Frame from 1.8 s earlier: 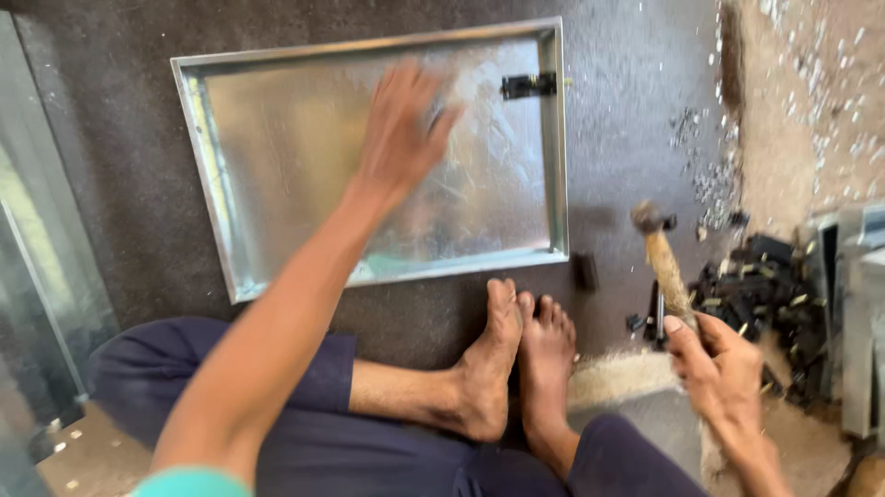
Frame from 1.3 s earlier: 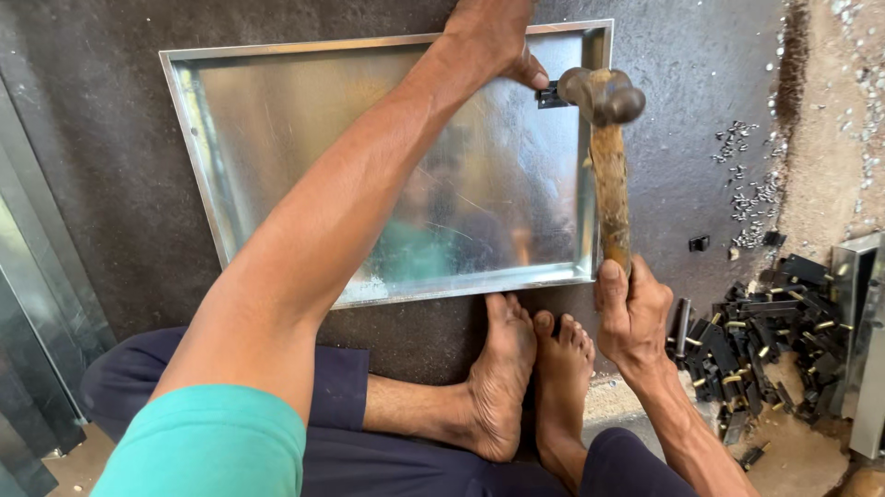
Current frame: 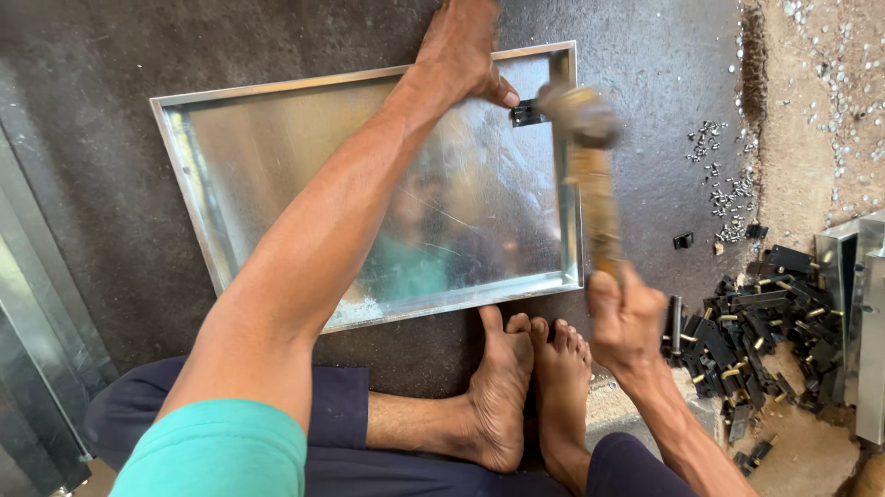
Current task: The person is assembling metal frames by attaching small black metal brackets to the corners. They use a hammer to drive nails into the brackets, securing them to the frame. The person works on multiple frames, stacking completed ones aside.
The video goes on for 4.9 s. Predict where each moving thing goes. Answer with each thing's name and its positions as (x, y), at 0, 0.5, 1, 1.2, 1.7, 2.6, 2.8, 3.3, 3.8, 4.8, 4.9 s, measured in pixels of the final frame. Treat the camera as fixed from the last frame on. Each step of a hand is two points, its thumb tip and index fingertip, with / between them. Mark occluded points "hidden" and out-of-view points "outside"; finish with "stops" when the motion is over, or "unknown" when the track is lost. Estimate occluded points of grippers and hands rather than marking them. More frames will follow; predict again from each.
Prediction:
shallow sheet-metal tray frame: (376, 191) (377, 191) (390, 198) (388, 194) (365, 219) (494, 409) (474, 411) (484, 257) (406, 242) stops
wooden-handled hammer: (595, 193) (570, 196) (626, 174) (860, 250) (661, 227) (695, 279) (707, 298) stops
black latch bracket with brass pin: (532, 112) (542, 107) (546, 111) (549, 105) (538, 107) hidden hidden (272, 343) stops
black latch bracket with brass pin: hidden hidden hidden hidden hidden hidden hidden (785, 276) (427, 216) (486, 192) (482, 197)
left hand: (518, 100)/(499, 17) (515, 103)/(492, 21) (516, 103)/(497, 12) (518, 100)/(496, 7) (532, 104)/(502, 49) outside (333, 310)/(332, 288) (492, 282)/(473, 269) (441, 245)/(442, 218) (484, 216)/(495, 205) (483, 215)/(495, 207)
right hand: (603, 274)/(598, 296) (600, 265)/(598, 295) (632, 265)/(621, 284) (689, 257)/(658, 255) (660, 292)/(669, 305) (610, 306)/(652, 288) (539, 294)/(536, 282) (791, 302)/(813, 286) (685, 214)/(708, 203) (543, 245)/(543, 236) (543, 246)/(543, 238)

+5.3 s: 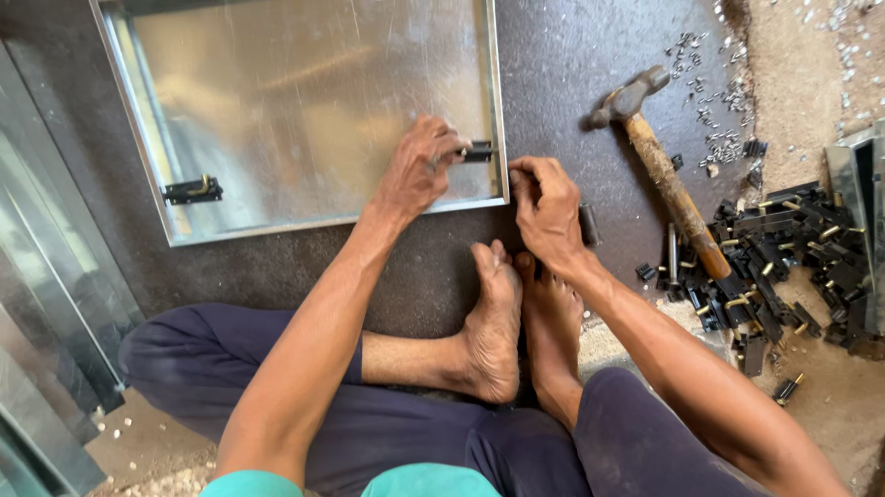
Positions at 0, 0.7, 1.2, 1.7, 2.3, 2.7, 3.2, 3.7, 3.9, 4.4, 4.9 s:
shallow sheet-metal tray frame: (311, 99) (311, 99) (325, 96) (331, 105) stops
wooden-handled hammer: (666, 179) (666, 179) (666, 179) (662, 161) (551, 180) (573, 155) (831, 223) (634, 232) (704, 164) (645, 211) (666, 232)
black latch bracket with brass pin: (473, 152) (478, 135) (490, 123) (507, 131) (492, 139) (490, 138) stops
silver metal rod punch: (672, 253) (672, 253) (672, 253) (672, 253) (672, 253) (672, 253) (593, 178) (514, 103) (522, 106) (508, 99) (697, 212)
short steel punch: hidden (442, 149) (461, 140) (466, 138) (474, 137) (478, 142) hidden hidden hidden hidden (578, 137)
left hand: (457, 150)/(469, 144) (473, 154)/(470, 133) (492, 143)/(489, 126) (507, 136)/(484, 143) (500, 139)/(492, 137) (497, 141)/(492, 136) (645, 245)/(663, 246) (511, 111)/(520, 88) (515, 118)/(523, 92) (525, 111)/(539, 95) (563, 167)/(577, 155)
right hand: (515, 172)/(515, 163) (524, 126)/(535, 95) (514, 137)/(528, 145) (677, 218)/(709, 207) (572, 240)/(584, 263) (595, 231)/(597, 255) (771, 307)/(740, 333) (649, 293)/(642, 324) (700, 279)/(684, 303) (658, 275)/(658, 303) (674, 298)/(687, 328)

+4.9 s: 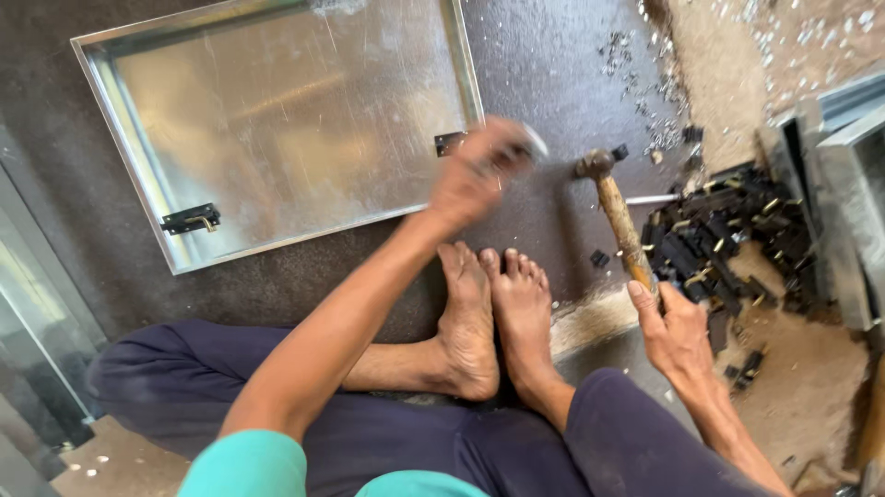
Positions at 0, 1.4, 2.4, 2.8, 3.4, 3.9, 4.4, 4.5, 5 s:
shallow sheet-metal tray frame: (283, 121) (283, 121) (296, 111) (281, 111) (288, 102) (280, 110) (272, 114) (270, 111) (277, 111)
wooden-handled hammer: (621, 224) (616, 247) (633, 258) (633, 258) (620, 243) (615, 233) (496, 180) (501, 186) (505, 182)
short steel punch: (532, 142) (500, 125) (427, 183) (400, 204) (414, 180) (420, 187) hidden hidden hidden
left hand: (521, 171)/(533, 159) (480, 143)/(492, 119) (465, 214)/(439, 137) (425, 210)/(408, 192) (428, 186)/(412, 170) (431, 192)/(420, 179) (436, 190)/(427, 177) stops
right hand: (634, 286)/(649, 312) (620, 295)/(626, 309) (650, 109)/(661, 109) (611, 156)/(609, 156) (577, 230)/(602, 201) (629, 274)/(640, 267) (538, 238)/(553, 260) stops

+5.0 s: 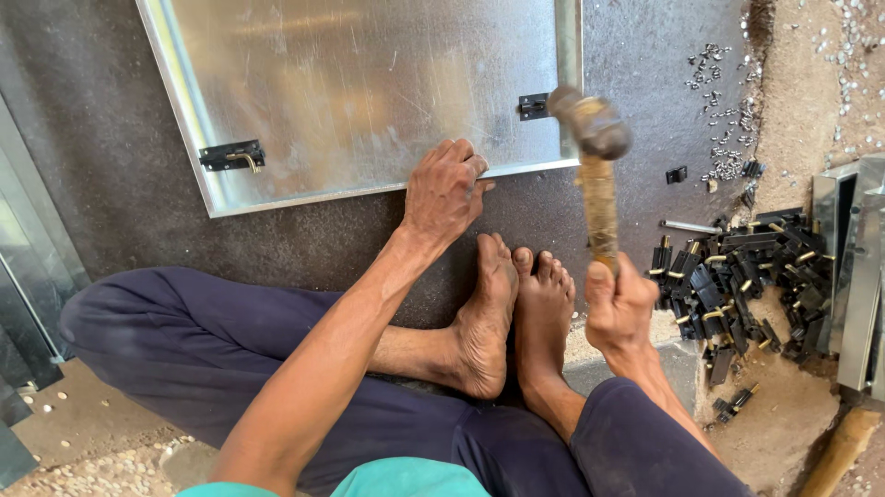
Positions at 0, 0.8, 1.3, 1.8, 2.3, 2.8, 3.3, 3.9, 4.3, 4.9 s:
shallow sheet-metal tray frame: (373, 66) (374, 61) (364, 57) (364, 57) (364, 57) (364, 57) (403, 91) outside hidden hidden
wooden-handled hammer: (599, 200) (574, 199) (588, 195) (584, 209) (651, 173) (604, 251) (607, 232) stops
black latch bracket with brass pin: (232, 156) (232, 156) (232, 156) (232, 156) (232, 156) (232, 156) (232, 156) outside hidden hidden
black latch bracket with brass pin: (539, 106) (539, 106) (539, 106) (544, 106) (562, 103) (548, 108) (566, 138) outside hidden hidden
left hand: (490, 182)/(482, 168) (494, 183)/(487, 168) (529, 85)/(507, 76) (513, 85)/(512, 61) (510, 90)/(511, 72) (525, 95)/(506, 66) (380, 92)/(332, 56) outside unknown
right hand: (596, 262)/(594, 282) (583, 257)/(588, 291) (602, 257)/(603, 283) (590, 270)/(587, 288) (629, 271)/(621, 273) (609, 305)/(607, 314) (521, 221)/(535, 173) (778, 29)/(776, 21) unknown

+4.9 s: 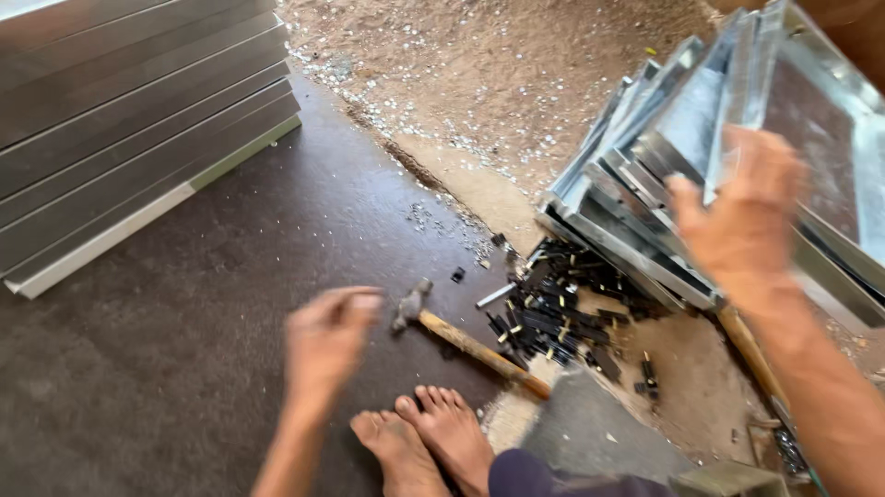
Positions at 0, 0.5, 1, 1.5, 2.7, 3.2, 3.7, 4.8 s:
shallow sheet-metal tray frame: (816, 152) (768, 212) (321, 338) (139, 462) (181, 445) (208, 438) (157, 447) (148, 456)
wooden-handled hammer: (467, 345) (467, 345) (467, 345) (456, 360) (419, 313) (407, 311) (466, 361) (466, 361)
black latch bracket with brass pin: hidden hidden hidden hidden hidden hidden (536, 335) (364, 361)
short steel punch: hidden hidden hidden (259, 470) hidden hidden (338, 414) hidden
left hand: (367, 290)/(372, 283) (685, 352)/(644, 276) (178, 466)/(165, 412) (293, 476)/(260, 468) (258, 353)/(214, 325) (278, 334)/(247, 309) (364, 416)/(342, 415) (386, 367)/(354, 348)
right hand: (661, 182)/(713, 143) (753, 154)/(762, 131) (473, 393)/(446, 365) (448, 371)/(455, 337) (412, 319)/(412, 320) (408, 326)/(416, 323) (534, 343)/(537, 318) (449, 317)/(449, 299)

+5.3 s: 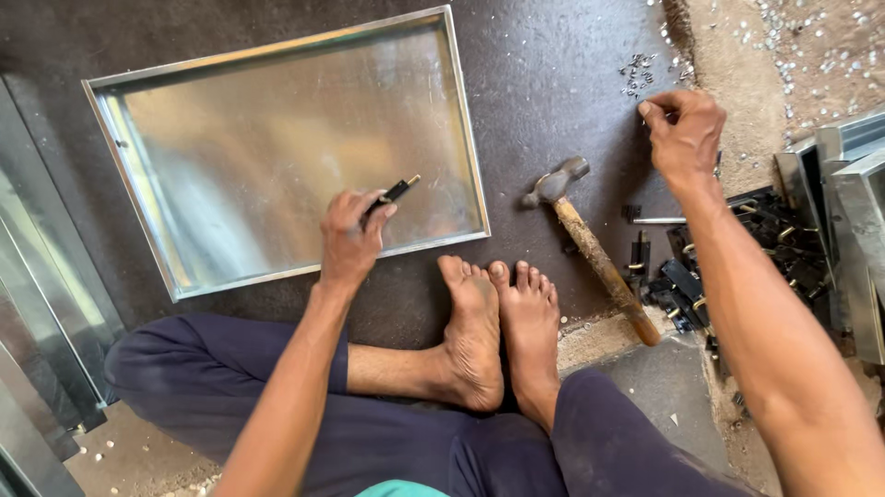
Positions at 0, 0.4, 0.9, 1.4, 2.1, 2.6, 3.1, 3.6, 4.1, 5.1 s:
shallow sheet-metal tray frame: (293, 155) (293, 155) (293, 155) (292, 142) (313, 157) stops
wooden-handled hammer: (595, 253) (595, 253) (595, 253) (595, 253) (584, 243) (533, 133) (512, 122) (751, 108) (774, 165) (595, 111)
black latch bracket with brass pin: (391, 195) (382, 133) (409, 71) (419, 59) (449, 65) (446, 74) (442, 74) (449, 68) stops
silver metal rod punch: (660, 221) (660, 221) (660, 221) (660, 221) (660, 221) (660, 221) (660, 221) (660, 221) (609, 66) (475, 61)
short steel punch: hidden hidden hidden (389, 106) (419, 95) (421, 103) (420, 105) hidden hidden hidden
left hand: (393, 208)/(383, 188) (382, 154)/(374, 125) (411, 96)/(411, 80) (421, 96)/(413, 74) (457, 89)/(432, 85) (453, 95)/(437, 89) (448, 94)/(436, 90) (507, 128)/(514, 110) (580, 134)/(596, 110) (471, 75)/(478, 52)
right hand: (647, 107)/(655, 103) (593, 99)/(606, 101) (459, 66)/(453, 26) (452, 97)/(468, 110) (595, 273)/(618, 258) (534, 186)/(543, 213) (517, 155)/(537, 185) (709, 174)/(691, 209) (721, 233)/(696, 263) (574, 167)/(589, 198)

